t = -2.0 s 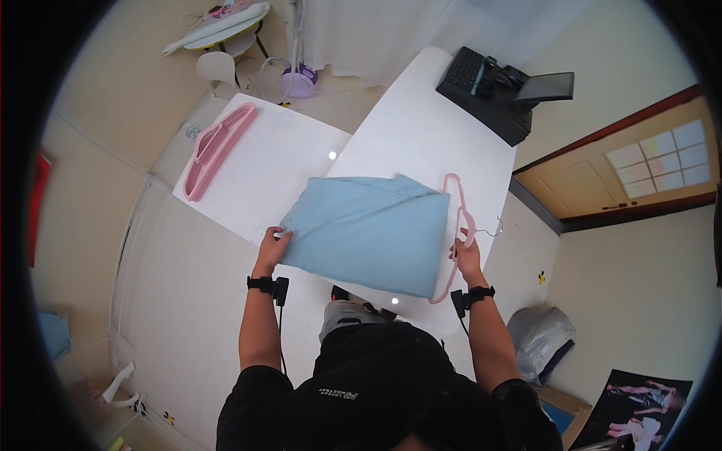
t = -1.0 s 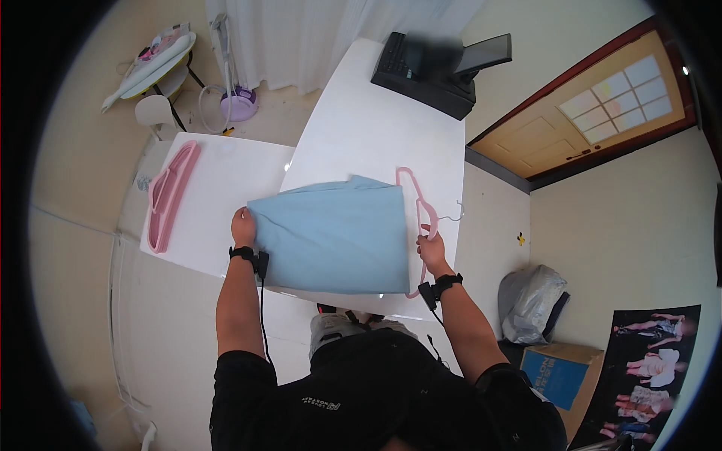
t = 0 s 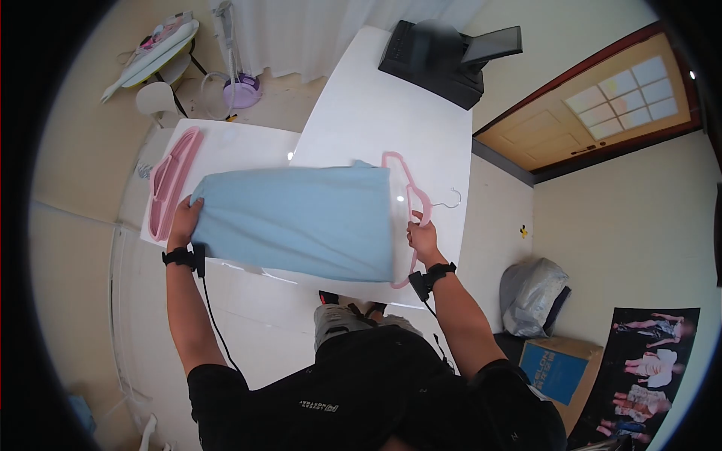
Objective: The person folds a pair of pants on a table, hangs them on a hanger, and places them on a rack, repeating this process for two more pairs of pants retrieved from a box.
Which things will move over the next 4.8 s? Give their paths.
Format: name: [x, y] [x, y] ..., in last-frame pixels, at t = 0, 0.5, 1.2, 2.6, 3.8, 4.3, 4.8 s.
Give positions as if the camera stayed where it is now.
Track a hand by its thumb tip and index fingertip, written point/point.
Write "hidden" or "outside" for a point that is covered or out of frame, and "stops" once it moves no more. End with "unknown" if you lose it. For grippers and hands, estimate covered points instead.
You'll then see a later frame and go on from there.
light blue pants: [299, 222] [324, 237] outside hidden hidden hidden hidden
pink hanger: [421, 211] [430, 217] outside hidden hidden hidden hidden
left hand: [200, 199]/[205, 197] [266, 252]/[254, 236] [300, 424]/[264, 419] outside unknown
right hand: [409, 223]/[411, 214] [420, 222]/[421, 202] outside unknown

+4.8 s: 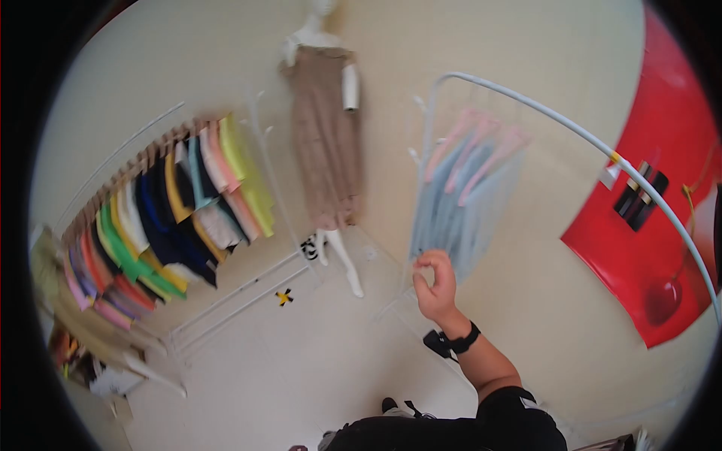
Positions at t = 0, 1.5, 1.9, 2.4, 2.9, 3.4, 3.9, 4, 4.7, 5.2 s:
left hand: [305, 449]/[307, 446] outside outside unknown
right hand: [420, 273]/[422, 265] [158, 414]/[161, 414] [151, 426]/[153, 424] [142, 434]/[145, 434] unknown

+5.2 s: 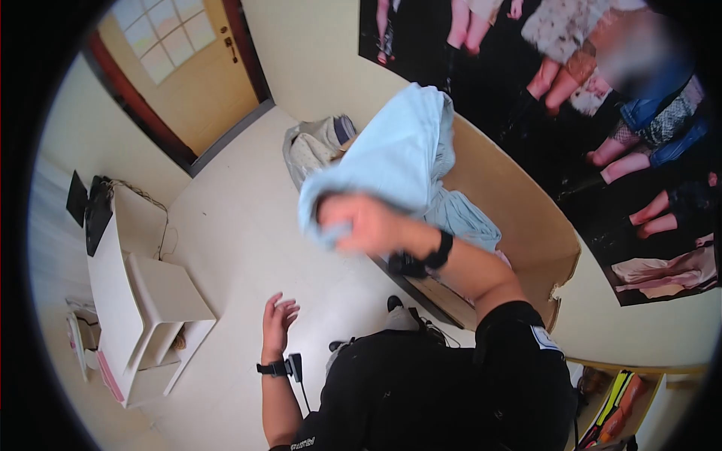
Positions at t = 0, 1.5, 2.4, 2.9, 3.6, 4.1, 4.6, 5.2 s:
light blue pants: [389, 158] [108, 331] [96, 318] [57, 307] [74, 331] [75, 333] [77, 329] [72, 320]
left hand: [279, 307]/[283, 297] [150, 347]/[131, 333] [112, 319]/[106, 307] [77, 330]/[82, 320] [95, 340]/[98, 332] [95, 328]/[98, 330] [95, 330]/[97, 326] [78, 322]/[79, 318]
right hand: [342, 247]/[331, 242] [147, 339]/[142, 334] [104, 292]/[103, 283] [77, 325]/[75, 321] [92, 335]/[90, 335] [83, 330]/[80, 326] [94, 341]/[91, 339] [118, 320]/[121, 329]

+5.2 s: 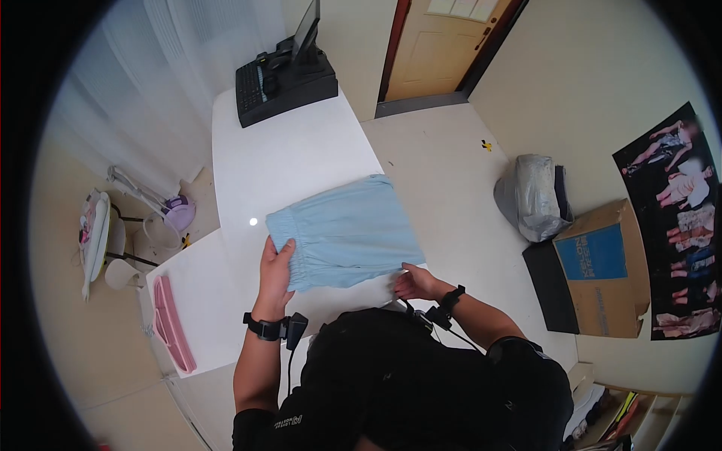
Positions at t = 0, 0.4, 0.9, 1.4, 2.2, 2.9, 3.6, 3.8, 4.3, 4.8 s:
light blue pants: [344, 237] [321, 235] [316, 251] [311, 259] [312, 249] [317, 250] [330, 255] [329, 254] [336, 253] [329, 241]
left hand: [291, 240]/[290, 228] [245, 233]/[248, 221] [249, 301]/[225, 264] [216, 300]/[204, 272] [200, 255]/[210, 244] [213, 314]/[210, 305] [256, 337]/[269, 343] [251, 336]/[257, 340] [247, 343]/[251, 340] [194, 312]/[198, 302]
right hand: [402, 262]/[396, 278] [422, 249]/[414, 250] [421, 248]/[412, 248] [416, 254]/[408, 256] [440, 207]/[440, 211] [410, 253]/[408, 256] [414, 228]/[407, 233] [412, 228]/[405, 234] [430, 226]/[423, 226] [444, 192]/[439, 193]

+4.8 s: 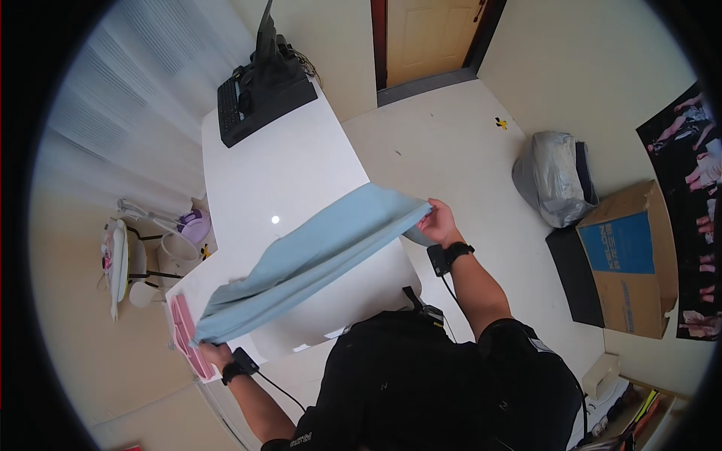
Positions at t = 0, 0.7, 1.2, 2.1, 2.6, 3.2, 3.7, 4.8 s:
light blue pants: [316, 257] [327, 244] [316, 261] [316, 261] [316, 261] [316, 261] [316, 261] [334, 248]
pink hanger: [183, 337] [183, 337] [183, 337] [183, 337] [183, 343] [190, 325] [284, 262] [294, 261]
left hand: [196, 335]/[200, 325] [217, 326]/[219, 320] [253, 336]/[246, 335] [199, 375]/[201, 378] [193, 381]/[195, 382] [210, 365]/[209, 364] [318, 315]/[313, 311] [304, 280]/[300, 285]
right hand: [429, 198]/[424, 200] [440, 230]/[437, 231] [408, 251]/[410, 254] [400, 269]/[413, 274] [398, 271]/[413, 273] [421, 257]/[422, 268] [410, 240]/[400, 250] [440, 199]/[432, 195]

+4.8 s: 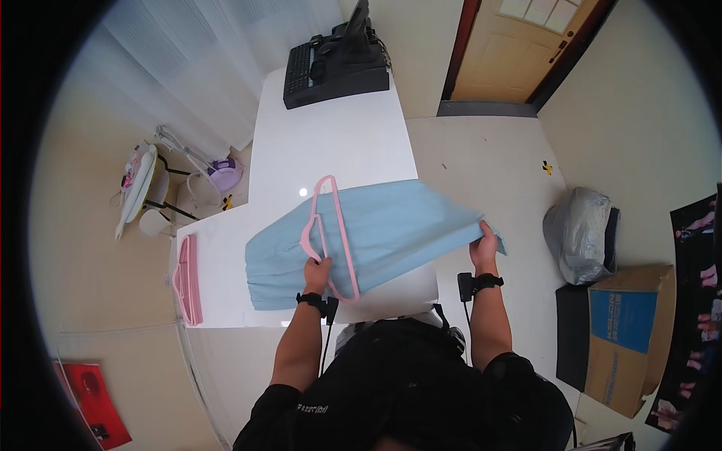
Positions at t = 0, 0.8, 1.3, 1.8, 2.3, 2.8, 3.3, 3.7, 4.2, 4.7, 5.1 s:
light blue pants: [367, 237] [348, 241] [315, 252] [314, 254] [317, 251] [319, 251] [310, 251] [318, 250] [313, 254] [310, 261] [307, 261]
pink hanger: [322, 238] [316, 242] [317, 247] [339, 239] [359, 233] [362, 234] [363, 231] [354, 227] [365, 220] [365, 216] [368, 215]
left hand: [328, 259]/[322, 262] [313, 261]/[310, 261] [313, 262]/[311, 263] [332, 271]/[329, 250] [334, 262]/[338, 247] [339, 261]/[335, 245] [339, 233]/[337, 213] [343, 263]/[338, 249] [263, 276]/[266, 270] [259, 281]/[241, 276] [241, 304]/[235, 303]
right hand: [483, 222]/[477, 216] [475, 214]/[475, 208] [327, 265]/[326, 261] [340, 238]/[321, 255] [347, 237]/[355, 239] [355, 237]/[358, 238] [356, 240]/[359, 238] [345, 234]/[348, 237] [354, 220]/[355, 228] stops

